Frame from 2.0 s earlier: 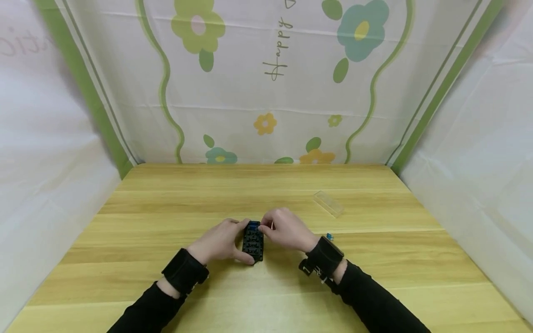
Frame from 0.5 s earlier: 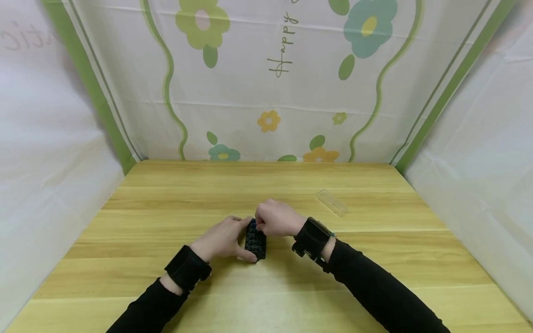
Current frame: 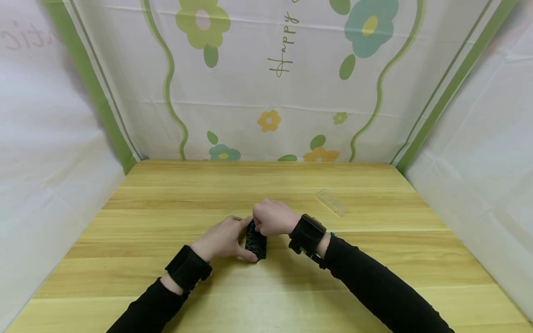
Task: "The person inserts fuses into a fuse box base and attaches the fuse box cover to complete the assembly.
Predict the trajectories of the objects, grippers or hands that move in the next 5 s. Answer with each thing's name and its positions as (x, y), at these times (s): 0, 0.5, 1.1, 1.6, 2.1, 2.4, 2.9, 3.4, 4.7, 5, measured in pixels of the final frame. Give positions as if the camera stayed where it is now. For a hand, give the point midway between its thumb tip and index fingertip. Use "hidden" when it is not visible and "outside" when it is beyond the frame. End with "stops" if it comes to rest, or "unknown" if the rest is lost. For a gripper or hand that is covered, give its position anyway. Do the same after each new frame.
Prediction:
left hand: (255, 239) (256, 240) (256, 245) (254, 250) stops

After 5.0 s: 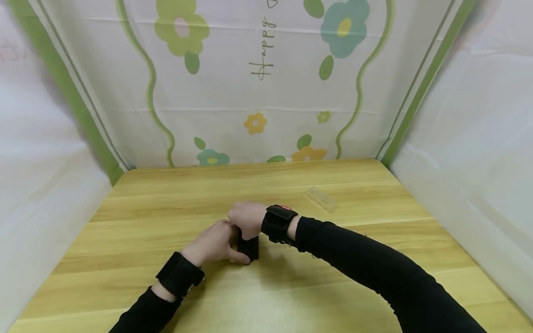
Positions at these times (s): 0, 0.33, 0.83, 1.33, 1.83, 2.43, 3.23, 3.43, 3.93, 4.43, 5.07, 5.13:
left hand: (246, 251) (246, 250) (248, 248) (248, 249) (247, 250) (248, 247) (247, 248) (248, 246) (247, 248) (248, 240) stops
right hand: (241, 231) (241, 230) (247, 229) (246, 231) (243, 230) (242, 232) (246, 230) (247, 230) (246, 228) (251, 229) (250, 225) (250, 224)

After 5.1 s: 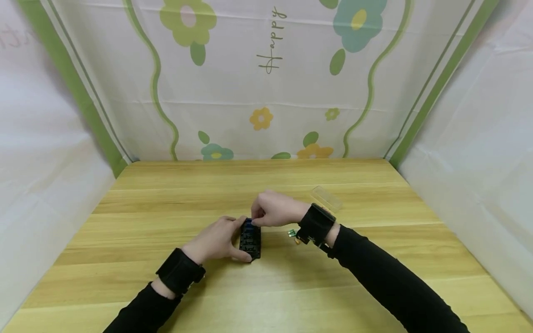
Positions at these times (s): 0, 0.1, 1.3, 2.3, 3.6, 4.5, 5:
right hand: (253, 225) (254, 225) (267, 223) (295, 219) (327, 223) (328, 233) (328, 235)

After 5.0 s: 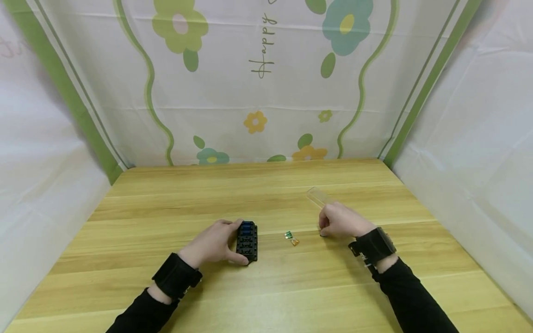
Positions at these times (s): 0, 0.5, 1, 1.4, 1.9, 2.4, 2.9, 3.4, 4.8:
right hand: (323, 234) (324, 234) (323, 232) (322, 231) (322, 232) (322, 232) (322, 232) (321, 233) (308, 219)

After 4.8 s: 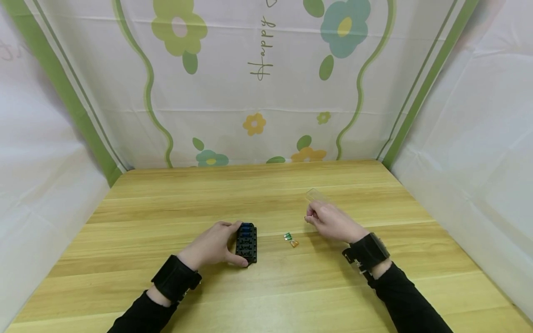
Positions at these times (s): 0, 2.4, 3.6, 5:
small blue blade fuse: hidden (294, 218) (277, 219) (250, 232)
right hand: (308, 220) (295, 221) (278, 223) (250, 236)

